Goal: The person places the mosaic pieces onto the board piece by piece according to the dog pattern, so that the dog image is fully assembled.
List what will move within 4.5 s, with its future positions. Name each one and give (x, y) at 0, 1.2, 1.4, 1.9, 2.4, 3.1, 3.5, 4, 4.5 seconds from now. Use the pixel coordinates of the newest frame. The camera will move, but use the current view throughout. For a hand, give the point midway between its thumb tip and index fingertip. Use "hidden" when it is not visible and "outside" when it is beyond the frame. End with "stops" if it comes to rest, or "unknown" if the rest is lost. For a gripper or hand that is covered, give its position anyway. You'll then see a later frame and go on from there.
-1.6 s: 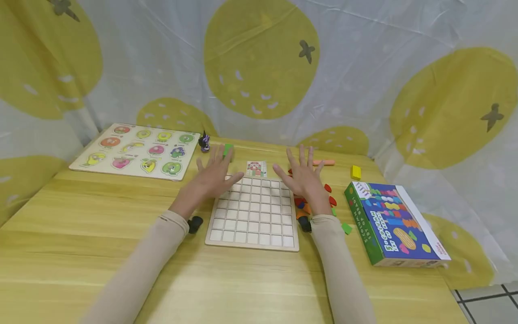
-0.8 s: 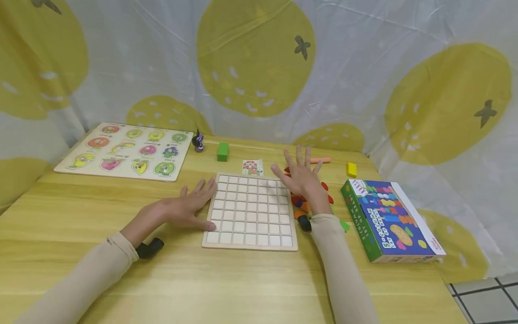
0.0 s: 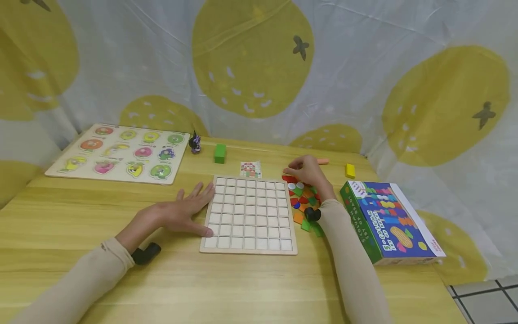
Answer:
red quarter-circle mosaic piece: (287, 177) (282, 166) (268, 171) (245, 178) (254, 167) (236, 179) (232, 180) stops
right hand: (281, 169) (275, 167) (260, 170) (238, 172) (245, 161) (227, 174) (225, 178) (224, 182) (246, 173)

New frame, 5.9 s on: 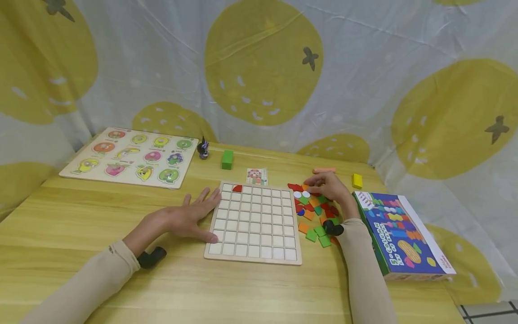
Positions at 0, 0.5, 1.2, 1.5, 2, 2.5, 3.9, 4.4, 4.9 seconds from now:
orange square mosaic piece: (306, 187) (306, 187) (306, 186) (305, 184) (294, 185) (275, 185) (247, 189) stops
right hand: (302, 186) (302, 188) (303, 184) (303, 181) (291, 182) (271, 182) (243, 187) (261, 180) (289, 181)

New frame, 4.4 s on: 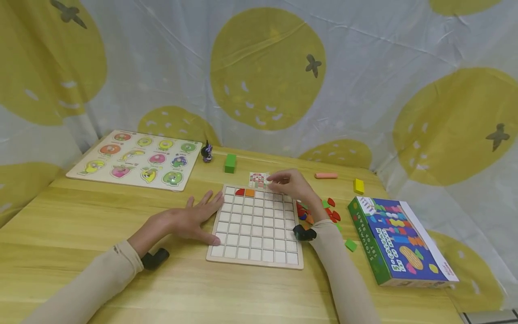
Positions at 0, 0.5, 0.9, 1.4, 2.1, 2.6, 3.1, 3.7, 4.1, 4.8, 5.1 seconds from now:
red quarter-circle mosaic piece: (299, 192) (299, 192) (298, 192) (298, 192) (298, 192) (297, 190) (278, 192) (260, 193) stops
right hand: (264, 184) (292, 185) (293, 190) (293, 191) (294, 190) (290, 186) (271, 188) (254, 190) (254, 193) (260, 189) (283, 182)

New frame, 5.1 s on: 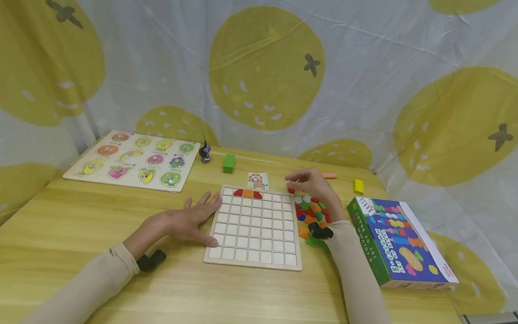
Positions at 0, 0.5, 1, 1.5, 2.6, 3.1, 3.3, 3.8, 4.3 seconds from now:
red quarter-circle mosaic piece: (291, 190) (291, 190) (290, 190) (293, 191) (294, 193) (297, 189) (298, 186) (279, 193) (242, 201)
right hand: (281, 182) (288, 186) (286, 190) (288, 191) (292, 194) (293, 194) (292, 188) (272, 189) (237, 198)

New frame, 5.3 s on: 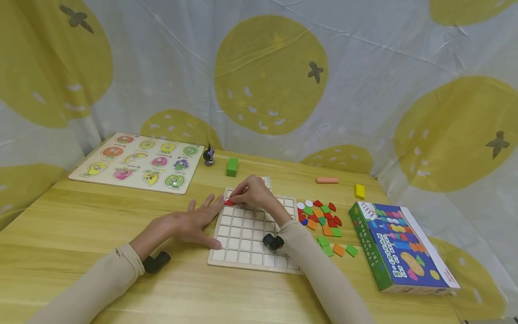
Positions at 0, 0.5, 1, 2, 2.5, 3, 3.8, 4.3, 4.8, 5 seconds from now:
white round eye mosaic piece: (300, 205) (300, 205) (300, 205) (301, 205) (303, 198) (287, 198) (247, 203) (240, 203) stops
right hand: (225, 199) (263, 184) (294, 193) (297, 207) (298, 202) (284, 200) (243, 203) stops

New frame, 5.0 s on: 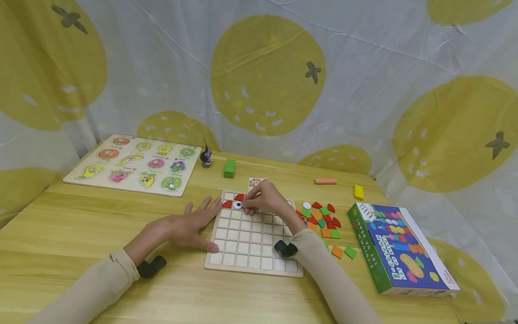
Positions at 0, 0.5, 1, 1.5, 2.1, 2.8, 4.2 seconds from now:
right hand: (236, 205) (270, 191) (300, 197) (304, 206) (294, 212) stops

